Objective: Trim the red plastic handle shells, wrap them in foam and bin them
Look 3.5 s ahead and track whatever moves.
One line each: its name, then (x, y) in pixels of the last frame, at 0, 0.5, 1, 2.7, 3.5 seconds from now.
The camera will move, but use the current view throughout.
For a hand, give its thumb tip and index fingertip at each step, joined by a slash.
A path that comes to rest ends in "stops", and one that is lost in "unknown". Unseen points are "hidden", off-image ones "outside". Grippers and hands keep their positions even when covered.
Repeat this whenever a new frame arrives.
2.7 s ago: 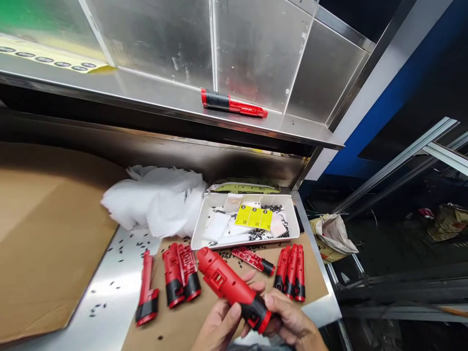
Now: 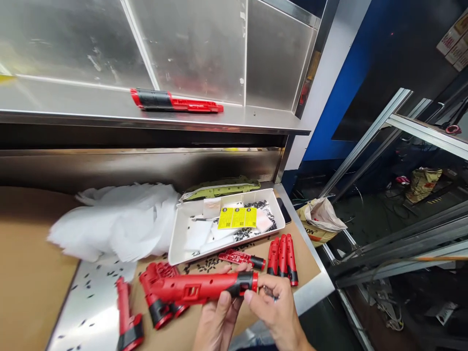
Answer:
red and black handle shell: (205, 288) (206, 294) hidden (201, 307) (204, 283)
small metal cutting nippers: (268, 292) (270, 288) (270, 284) hidden (284, 281)
left hand: (230, 291)/(226, 263) (240, 296)/(233, 265) unknown
right hand: (242, 293)/(240, 299) (248, 289)/(239, 293) (248, 288)/(244, 288) unknown

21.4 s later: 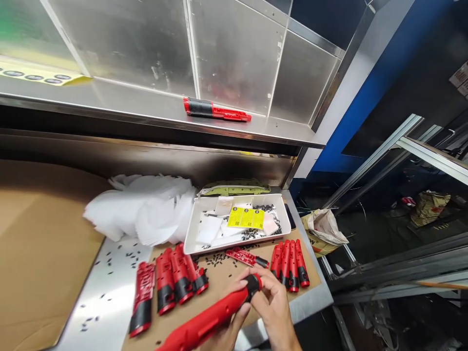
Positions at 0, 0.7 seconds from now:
red and black handle shell: (212, 318) (198, 276)
left hand: (253, 301)/(241, 279) (215, 276)/(221, 263)
right hand: (249, 293)/(243, 289) (232, 299)/(219, 277)

